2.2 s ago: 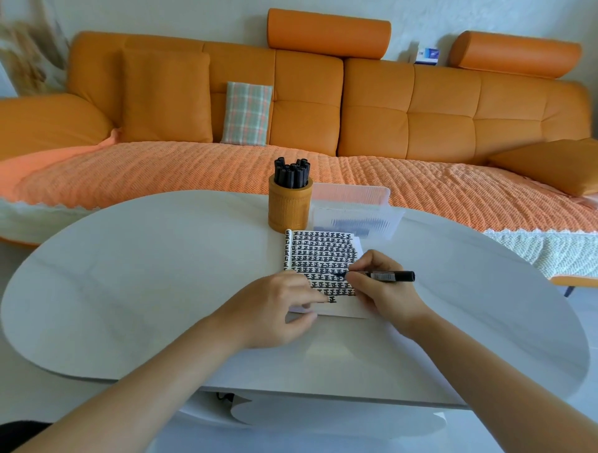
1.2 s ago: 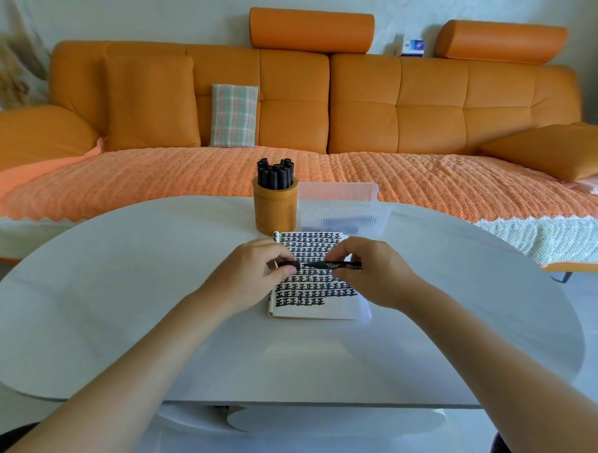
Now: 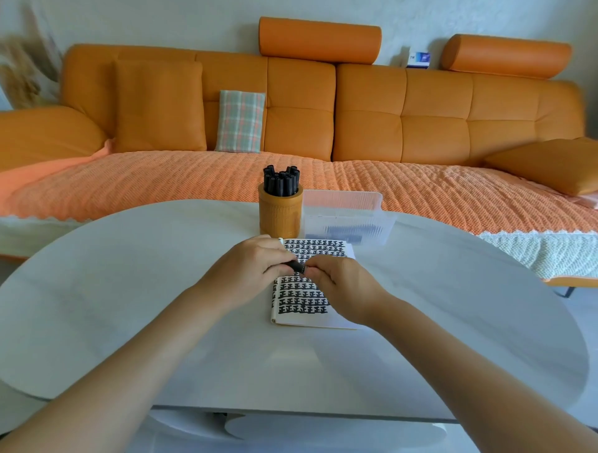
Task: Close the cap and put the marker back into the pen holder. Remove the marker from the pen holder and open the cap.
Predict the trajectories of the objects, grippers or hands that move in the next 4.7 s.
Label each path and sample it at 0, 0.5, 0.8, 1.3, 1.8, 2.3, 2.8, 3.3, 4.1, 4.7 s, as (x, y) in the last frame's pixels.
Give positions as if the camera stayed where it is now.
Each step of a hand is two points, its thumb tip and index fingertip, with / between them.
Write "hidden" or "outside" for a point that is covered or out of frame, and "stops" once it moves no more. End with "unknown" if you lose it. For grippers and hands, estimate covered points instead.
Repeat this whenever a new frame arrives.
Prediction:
black marker: (303, 268) (319, 187) (313, 159) (295, 168) hidden hidden hidden hidden hidden hidden
black marker: hidden hidden hidden hidden hidden hidden (337, 183) (349, 202) (335, 268) (333, 267)
black marker cap: (294, 265) (320, 159) (326, 140) (295, 161) hidden hidden hidden hidden hidden hidden
black marker cap: hidden hidden hidden hidden hidden hidden (331, 178) (323, 197) (327, 263) (323, 261)
left hand: (291, 268)/(297, 261) (281, 187)/(272, 158) (287, 184)/(264, 151) (292, 184)/(274, 150) (303, 170)/(304, 160) (304, 174)/(295, 155) (314, 168)/(318, 150) (329, 201)/(330, 194) (321, 272)/(327, 259) (318, 268)/(316, 265)
right hand: (308, 268)/(311, 283) (318, 178)/(316, 176) (316, 156)/(315, 154) (294, 171)/(288, 148) (336, 200)/(326, 203) (337, 221)/(330, 225) (336, 189)/(336, 182) (372, 208)/(375, 200) (340, 266)/(349, 280) (337, 264)/(348, 279)

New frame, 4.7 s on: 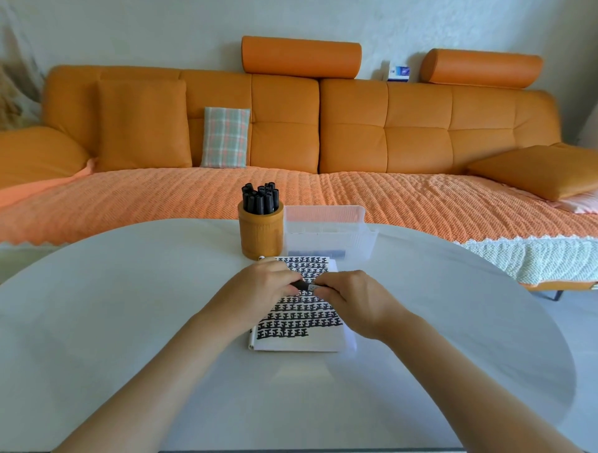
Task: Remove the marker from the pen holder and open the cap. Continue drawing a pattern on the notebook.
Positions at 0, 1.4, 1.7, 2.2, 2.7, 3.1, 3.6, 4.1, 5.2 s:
black marker: (313, 288) (359, 297) (353, 315) (349, 323) (348, 328) (350, 324) (350, 325) (353, 284) (314, 293)
black marker cap: (299, 284) hidden (263, 306) (263, 306) (263, 306) (263, 306) (263, 306) hidden (282, 294)
left hand: (297, 289)/(296, 286) (296, 324)/(297, 316) (300, 356)/(305, 349) (298, 360)/(304, 349) (297, 359)/(305, 352) (296, 359)/(304, 352) (296, 359)/(304, 351) (280, 307)/(288, 300) (288, 292)/(293, 286)
right hand: (317, 284)/(329, 300) (333, 294)/(336, 297) (323, 319)/(329, 318) (320, 329)/(331, 330) (319, 333)/(333, 333) (321, 331)/(332, 330) (320, 337)/(332, 334) (332, 287)/(321, 278) (317, 296)/(307, 288)

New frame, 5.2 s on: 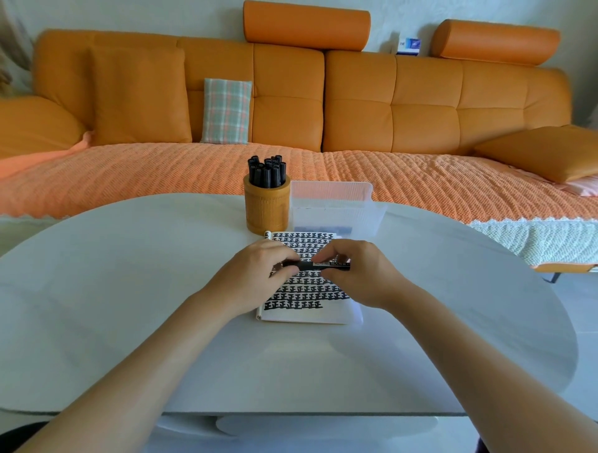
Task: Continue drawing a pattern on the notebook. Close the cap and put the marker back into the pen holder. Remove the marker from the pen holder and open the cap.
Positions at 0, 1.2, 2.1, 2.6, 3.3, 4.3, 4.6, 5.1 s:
black marker: (322, 266) (289, 241) (291, 150) (284, 152) (280, 169) hidden hidden hidden
black marker: (325, 230) hidden hidden hidden hidden hidden (323, 200) (320, 187)
black marker cap: (292, 265) (272, 237) (295, 129) (284, 133) hidden hidden hidden hidden
black marker cap: hidden hidden hidden hidden hidden hidden (299, 187) (326, 156)
left hand: (297, 265)/(301, 259) (279, 244)/(283, 225) (276, 180)/(260, 145) (280, 184)/(269, 147) (289, 181)/(269, 133) (276, 158)/(274, 153) (274, 154)/(264, 143) (316, 185)/(312, 168)
right hand: (325, 269)/(316, 261) (291, 242)/(287, 241) (290, 145)/(297, 135) (284, 154)/(284, 124) (286, 168)/(276, 159) (311, 210)/(305, 216) (307, 187)/(303, 189) (322, 167)/(321, 173)

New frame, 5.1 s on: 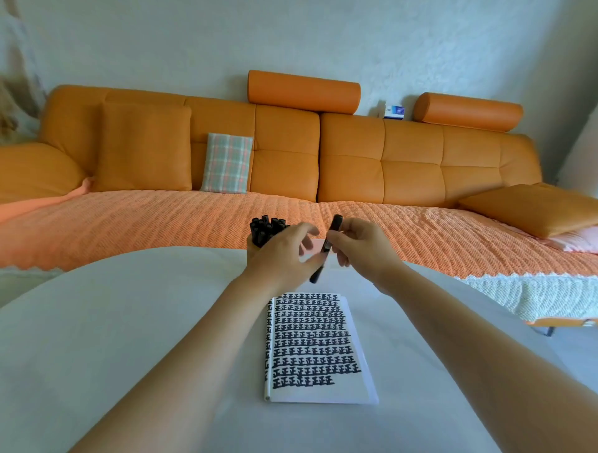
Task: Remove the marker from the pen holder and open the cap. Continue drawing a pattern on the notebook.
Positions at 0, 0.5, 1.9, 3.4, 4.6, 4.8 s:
black marker: (326, 248) (321, 290) (365, 335) (380, 371) (385, 343) (378, 324)
black marker cap: (335, 223) (298, 287) (301, 345) (321, 384) (321, 384) (316, 381)
left hand: (326, 251)/(321, 234) (311, 294)/(309, 283) (311, 345)/(314, 331) (320, 404)/(331, 399) (315, 372)/(326, 366) (314, 366)/(315, 358)
right hand: (331, 234)/(330, 239) (341, 295)/(325, 285) (370, 344)/(343, 315) (349, 378)/(364, 380) (354, 345)/(355, 342) (364, 326)/(347, 312)

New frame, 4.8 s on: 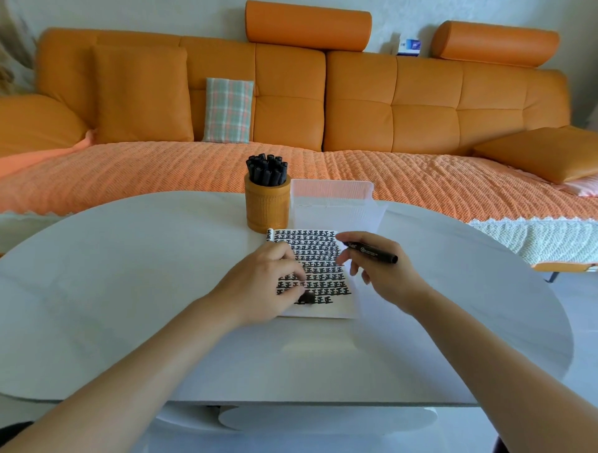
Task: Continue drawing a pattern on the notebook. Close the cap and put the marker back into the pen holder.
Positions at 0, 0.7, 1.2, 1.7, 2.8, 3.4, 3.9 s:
black marker: (368, 251) (340, 249) (330, 254) (322, 254) (304, 149) (280, 165) hidden
black marker cap: (306, 298) (295, 247) (304, 252) (304, 252) (317, 130) hidden hidden
left hand: (305, 286)/(306, 279) (293, 250)/(301, 241) (302, 254)/(309, 246) (301, 253)/(306, 249) (277, 180)/(245, 143) (281, 170)/(257, 142) (277, 166)/(257, 141)
right hand: (355, 254)/(339, 240) (340, 252)/(335, 243) (334, 256)/(328, 250) (321, 257)/(316, 253) (309, 147)/(308, 146) (285, 164)/(278, 150) (280, 175)/(282, 143)

